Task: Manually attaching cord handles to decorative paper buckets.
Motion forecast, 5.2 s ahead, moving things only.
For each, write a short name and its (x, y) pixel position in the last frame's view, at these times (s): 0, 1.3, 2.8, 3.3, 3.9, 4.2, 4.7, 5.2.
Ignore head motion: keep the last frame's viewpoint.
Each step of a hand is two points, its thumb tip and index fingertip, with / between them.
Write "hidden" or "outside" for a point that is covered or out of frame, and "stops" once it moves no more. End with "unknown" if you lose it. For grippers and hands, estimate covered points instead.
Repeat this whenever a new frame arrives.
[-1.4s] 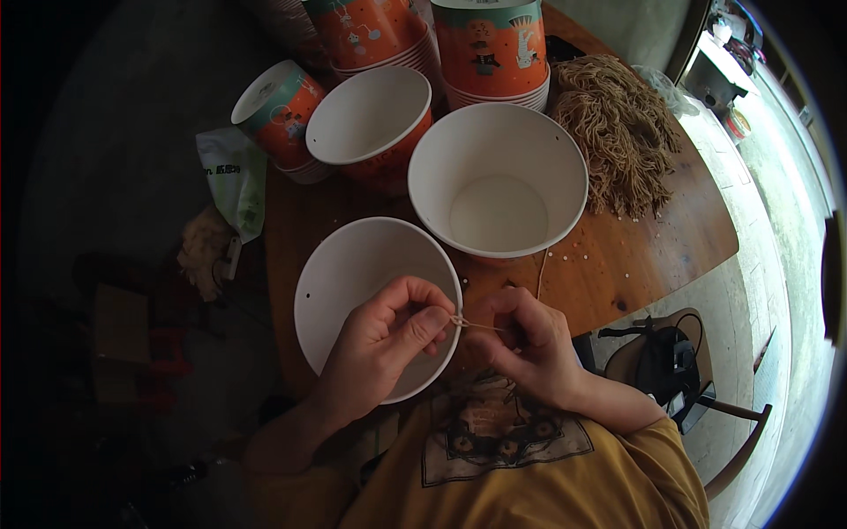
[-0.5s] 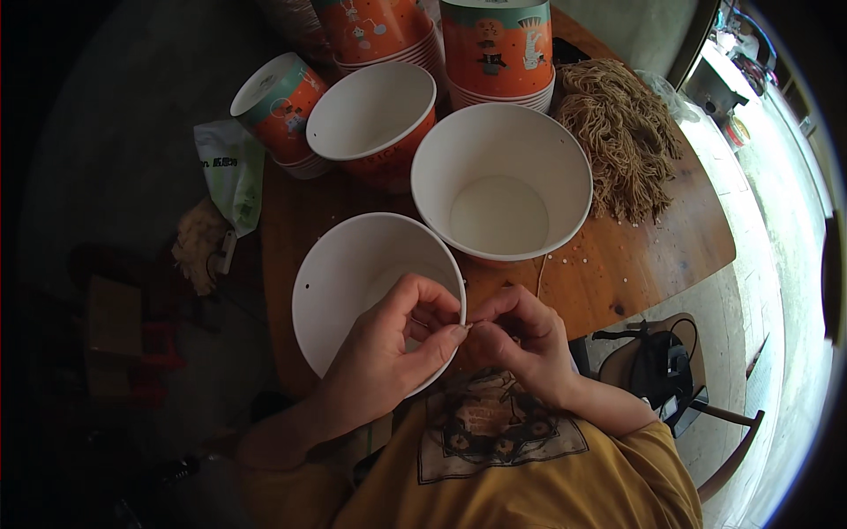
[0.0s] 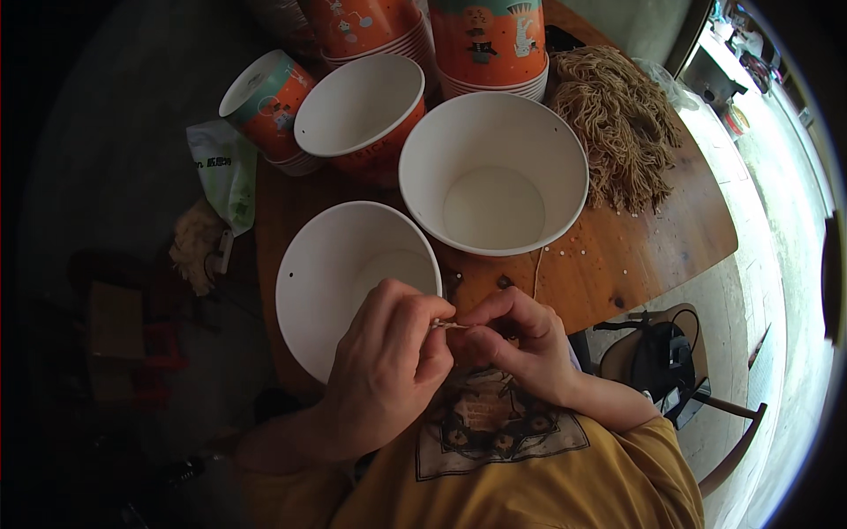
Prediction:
orange paper bucket with white interior: (357, 278) (358, 271) (369, 280) (368, 292) (345, 280) (316, 276) (322, 264) (309, 271)
tan twine cord: (457, 325) (455, 322) (564, 316) (564, 318) (593, 333) (468, 350) (405, 284) (397, 337)
left hand: (432, 337)/(441, 310) (430, 325)/(445, 310) (399, 349)/(431, 325) (392, 362)/(392, 353) (334, 361)/(337, 352) (258, 339)/(262, 335) (241, 297)/(255, 300) (367, 336)/(346, 315)
right hand: (470, 334)/(470, 325) (466, 329)/(464, 322) (458, 375)/(452, 373) (427, 385)/(430, 384) (467, 390)/(447, 388) (579, 314)/(549, 327) (636, 255)/(602, 268) (521, 339)/(501, 343)

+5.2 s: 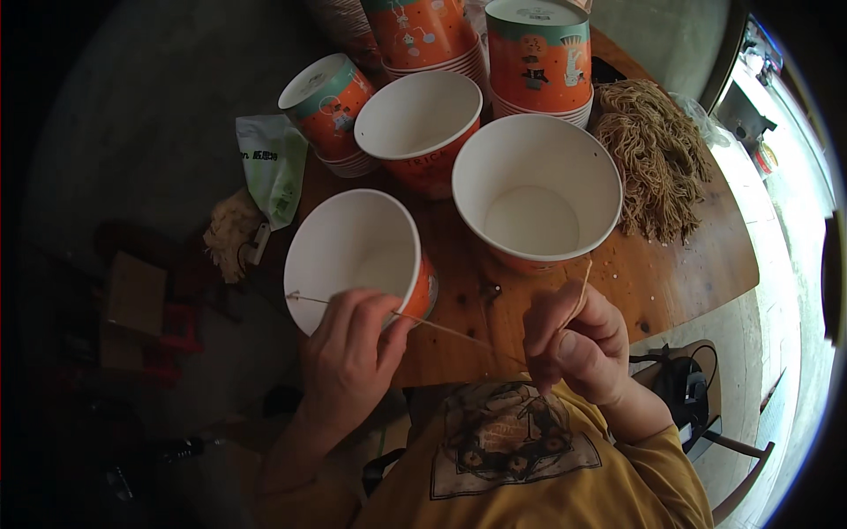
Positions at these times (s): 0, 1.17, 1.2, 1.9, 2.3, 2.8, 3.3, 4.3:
orange paper bucket with white interior: (360, 262) (383, 261) (382, 262) (385, 260) (388, 262) (402, 260) stops
tan twine cord: (443, 329) (426, 266) (425, 267) (429, 259) (439, 253) (466, 254) (469, 256) (452, 254)
left hand: (407, 332)/(393, 306) (375, 329)/(402, 270) (377, 331)/(404, 271) (395, 339)/(422, 266) (398, 341)/(426, 266) (457, 347)/(480, 307) (457, 344)/(453, 341) (431, 309)/(442, 274)
right hand: (562, 335)/(543, 340) (465, 321)/(462, 310) (462, 320)/(460, 309) (464, 319)/(466, 309) (471, 324)/(474, 315) (487, 346)/(485, 332) (483, 350)/(483, 338) (468, 304)/(485, 300)

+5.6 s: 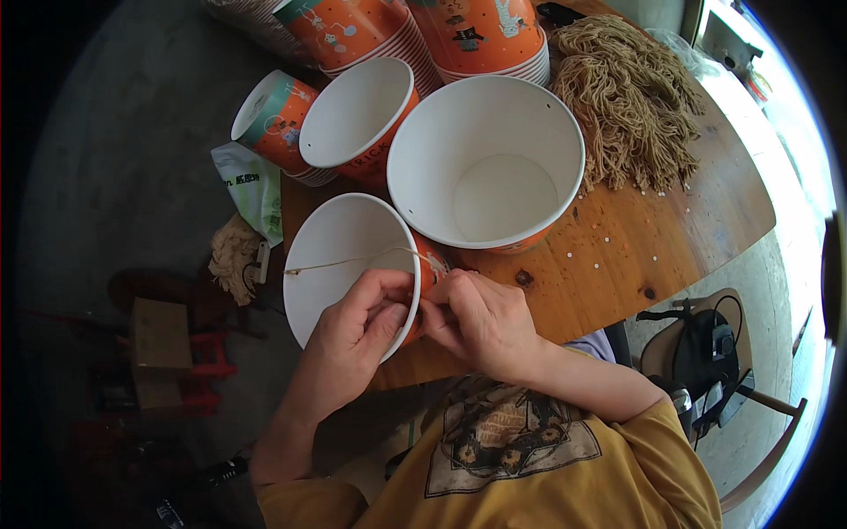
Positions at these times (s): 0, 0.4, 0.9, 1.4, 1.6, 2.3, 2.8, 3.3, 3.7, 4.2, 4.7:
orange paper bucket with white interior: (357, 267) (350, 265) (342, 268) (348, 281) (350, 287) (346, 278) (346, 279) (349, 280) (342, 274) (346, 272) (364, 279)
tan twine cord: (404, 250) (404, 250) (419, 268) (361, 263) (412, 286) (407, 265) (401, 268) (418, 265) (400, 243) (414, 244) (404, 289)
left hand: (402, 306)/(412, 288) (405, 295)/(405, 293) (389, 274)/(399, 278) (429, 292)/(442, 279) (434, 298)/(453, 293) (424, 272)/(443, 259) (426, 270)/(430, 223) (434, 274)/(449, 261) (417, 250)/(435, 259) (428, 253)/(442, 260) (416, 274)/(415, 262)
right hand: (428, 303)/(442, 298) (434, 312)/(446, 298) (460, 319)/(445, 304) (399, 278)/(383, 268) (390, 273)/(374, 269) (397, 250)/(384, 238) (406, 264)/(381, 255) (396, 250)/(383, 241) (444, 270)/(427, 240) (475, 270)/(457, 256) (443, 344)/(418, 320)

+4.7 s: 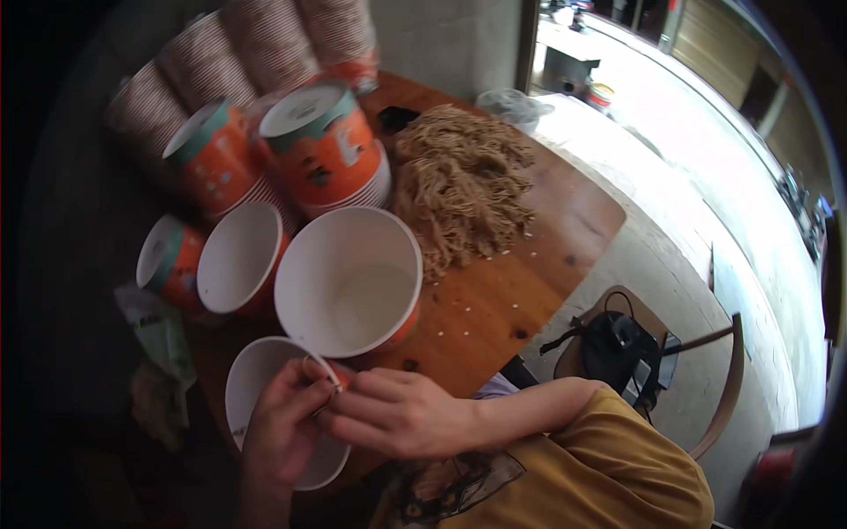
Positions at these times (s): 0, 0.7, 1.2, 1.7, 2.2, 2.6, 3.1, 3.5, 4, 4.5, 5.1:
orange paper bucket with white interior: (285, 397) (286, 404) (286, 404) (284, 405) (286, 403) (274, 401) (264, 396) (260, 397) (260, 389) (276, 393) (283, 399)
tan twine cord: (318, 397) (313, 369) (317, 379) (321, 380) (313, 381) (301, 389) (321, 380) (267, 362) (303, 362) (294, 363) (303, 364)
left hand: (323, 383)/(320, 374) (318, 384)/(317, 377) (321, 395)/(306, 374) (311, 389)/(307, 375) (308, 381)/(311, 366) (296, 386)/(300, 379) (316, 366)/(318, 360) (309, 365)/(321, 358) (314, 371)/(325, 362) (305, 373)/(311, 366) (302, 379)/(313, 367)
right hand: (363, 431)/(336, 417) (348, 415)/(337, 382) (331, 398)/(336, 373) (330, 392)/(333, 375) (326, 393)/(321, 369) (321, 391)/(310, 370) (317, 377)/(292, 359) (302, 396)/(282, 386) (335, 371)/(337, 352) (329, 393)/(334, 370) (325, 410)/(328, 385)

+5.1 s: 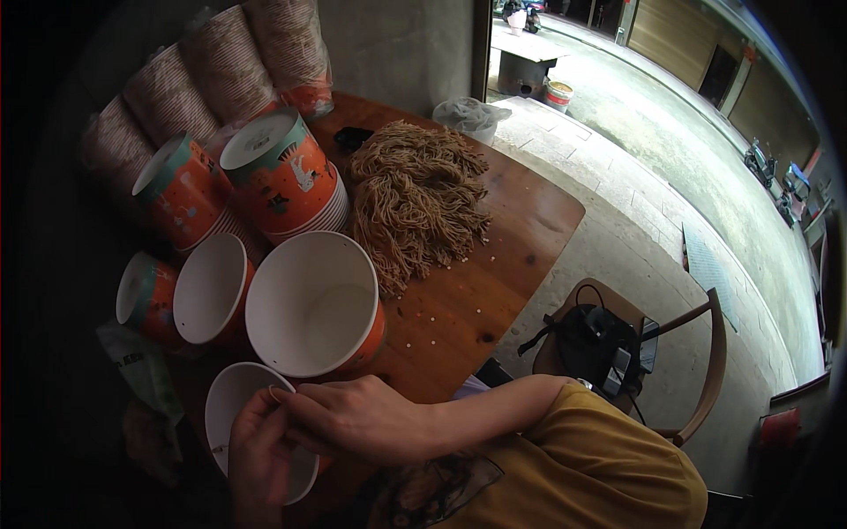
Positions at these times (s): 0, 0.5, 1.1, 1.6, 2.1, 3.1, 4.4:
orange paper bucket with white interior: (262, 426) (262, 428) (251, 435) stops
tan twine cord: (275, 390) (261, 396) (235, 445) (307, 423) (311, 431) (316, 432) (317, 421)
left hand: (277, 405)/(286, 392) (292, 407)/(283, 388) (307, 423)/(285, 392) (309, 428)/(288, 401) (313, 435)/(294, 406) (312, 440)/(307, 432) (306, 425)/(292, 404)
right hand: (301, 432)/(301, 408) (305, 415)/(284, 402) (337, 419)/(320, 414) (323, 417)/(316, 408) (328, 426)/(322, 416) (332, 429)/(332, 417) (328, 420)/(329, 410)

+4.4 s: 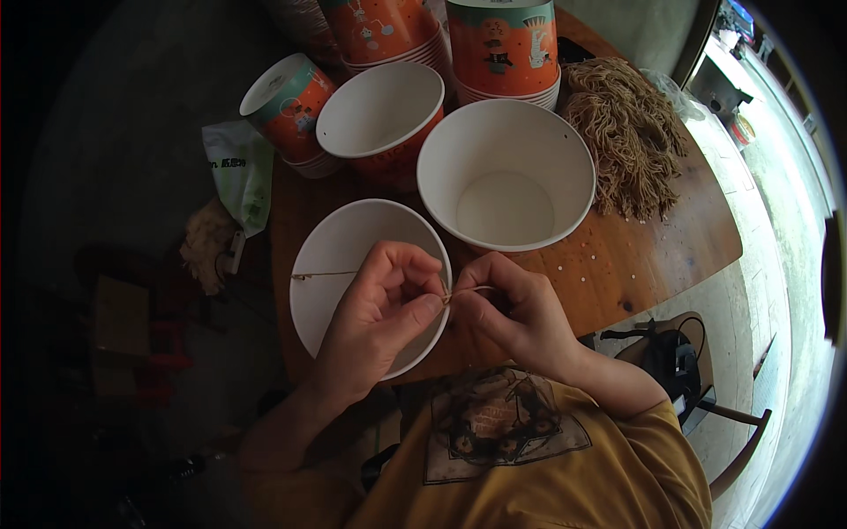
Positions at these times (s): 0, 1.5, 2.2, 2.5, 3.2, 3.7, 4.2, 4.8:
tan twine cord: (447, 298) (457, 298) (462, 301) (456, 296) (452, 298) (453, 303) (459, 315) (462, 299)
left hand: (437, 297)/(432, 266) (444, 291)/(441, 266) (450, 292)/(443, 269) (451, 293)/(445, 266) (444, 309)/(440, 287) (433, 310)/(438, 294) (446, 322)/(449, 312) (451, 303)/(444, 297)
right hand: (459, 302)/(463, 291) (475, 289)/(471, 283) (477, 308)/(473, 285) (468, 307)/(472, 288) (470, 304)/(473, 292) (474, 309)/(475, 294) (478, 308)/(475, 301) (489, 298)/(483, 292)

